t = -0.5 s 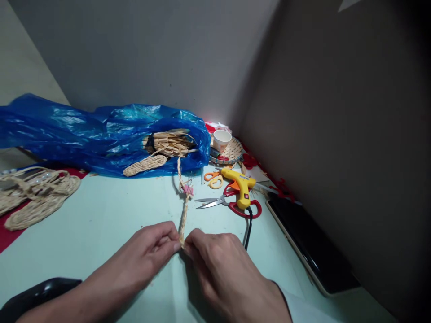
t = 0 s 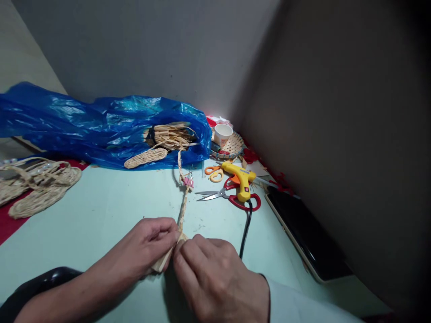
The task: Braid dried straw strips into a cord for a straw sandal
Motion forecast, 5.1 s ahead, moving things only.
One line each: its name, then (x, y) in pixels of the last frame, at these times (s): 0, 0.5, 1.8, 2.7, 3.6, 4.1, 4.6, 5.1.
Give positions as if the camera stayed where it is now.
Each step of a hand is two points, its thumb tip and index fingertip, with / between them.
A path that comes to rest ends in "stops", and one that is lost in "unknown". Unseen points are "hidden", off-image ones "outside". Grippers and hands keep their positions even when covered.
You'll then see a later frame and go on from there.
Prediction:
left hand: (190, 235)/(167, 248) (188, 238)/(174, 251) (179, 226)/(176, 240) (189, 238)/(185, 246) (181, 245)/(167, 267) unknown
right hand: (181, 266)/(176, 272) (168, 246)/(176, 240) (173, 232)/(182, 242) (166, 270)/(171, 276) (185, 245)/(187, 252) (172, 244)/(180, 248) (165, 249)/(179, 245) (170, 243)/(180, 249)

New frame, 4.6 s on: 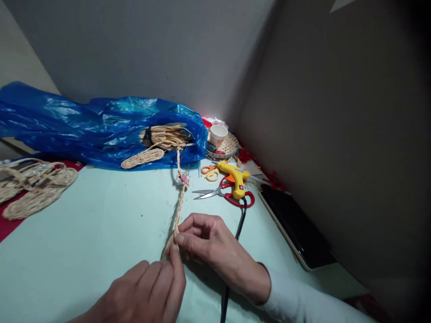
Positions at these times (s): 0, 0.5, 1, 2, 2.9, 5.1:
left hand: (161, 286)/(182, 264) (186, 234)/(180, 246) (191, 244)/(168, 260) (182, 246)/(171, 255) (172, 247)/(161, 270) (179, 247)/(170, 264)
right hand: (165, 242)/(178, 240) (170, 237)/(179, 243) (186, 246)/(185, 266) (176, 262)/(173, 269) (169, 236)/(183, 245) (171, 274)/(172, 282)

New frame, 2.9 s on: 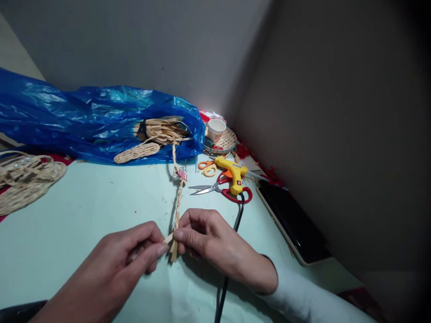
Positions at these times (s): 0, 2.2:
left hand: (167, 244)/(156, 267) (174, 244)/(165, 261)
right hand: (163, 233)/(178, 241) (165, 271)/(166, 279)

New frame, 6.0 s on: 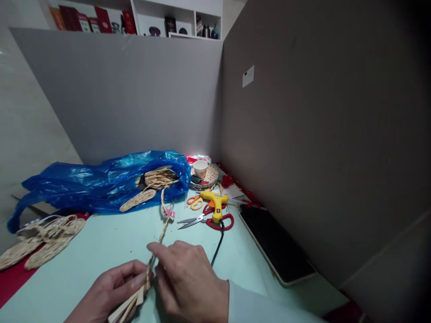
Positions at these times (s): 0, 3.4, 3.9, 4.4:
braided straw cord: (162, 238) (133, 212) (124, 198) (142, 187)
pink binder clip: (170, 214) (167, 206) (163, 205) hidden
right hand: (155, 283)/(150, 265) (167, 201)/(178, 197) (164, 210)/(163, 206) (152, 177)/(147, 182)

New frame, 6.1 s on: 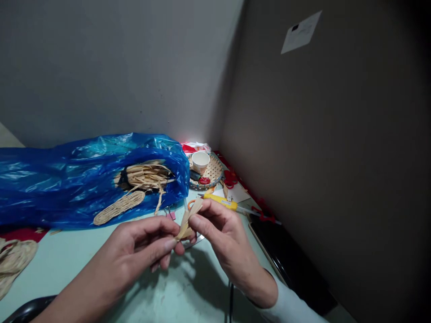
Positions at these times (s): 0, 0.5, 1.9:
braided straw cord: (184, 229) (185, 226) (174, 233)
left hand: (186, 237)/(184, 245) (186, 234)/(184, 244) (179, 228)/(172, 236)
right hand: (190, 215)/(189, 225) (182, 228)/(187, 217) (182, 259)/(164, 264)

